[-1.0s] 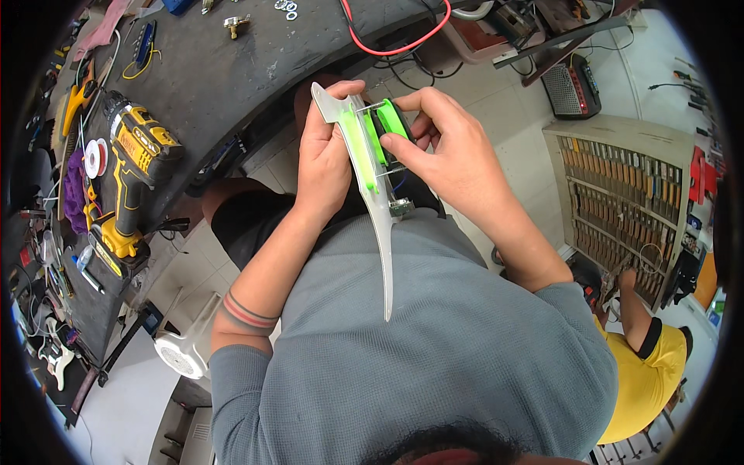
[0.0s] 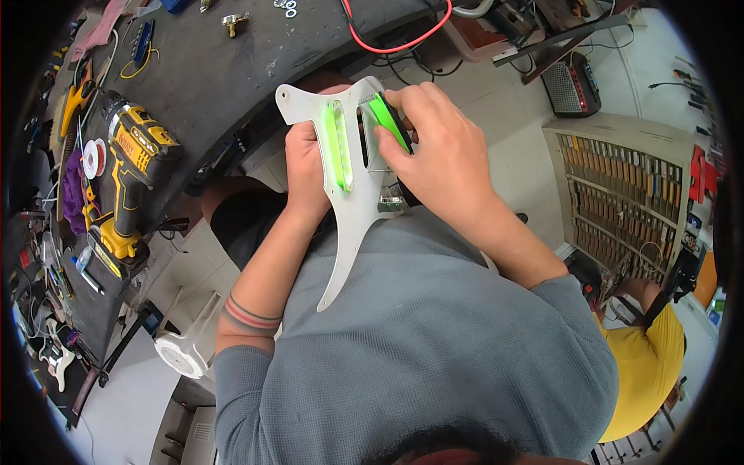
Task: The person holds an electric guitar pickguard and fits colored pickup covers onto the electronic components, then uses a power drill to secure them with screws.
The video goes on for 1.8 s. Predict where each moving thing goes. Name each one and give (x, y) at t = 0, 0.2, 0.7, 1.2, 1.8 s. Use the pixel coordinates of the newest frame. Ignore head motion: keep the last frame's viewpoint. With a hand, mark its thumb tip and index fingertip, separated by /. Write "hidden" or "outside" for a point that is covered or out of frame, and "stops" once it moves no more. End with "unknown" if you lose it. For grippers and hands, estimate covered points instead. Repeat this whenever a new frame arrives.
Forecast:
white guitar pickguard: (352, 186) (348, 187) (357, 186) (372, 176) (381, 164)
green and black guitar pickup: (389, 123) (389, 121) (393, 122) (408, 120) (409, 117)
left hand: (344, 118)/(353, 91) (345, 121)/(347, 99) (366, 138)/(360, 121) (380, 164)/(373, 120) (380, 168)/(390, 149)
right hand: (387, 131)/(398, 110) (388, 131)/(398, 108) (392, 130)/(405, 109) (401, 137)/(423, 109) (395, 132)/(425, 104)

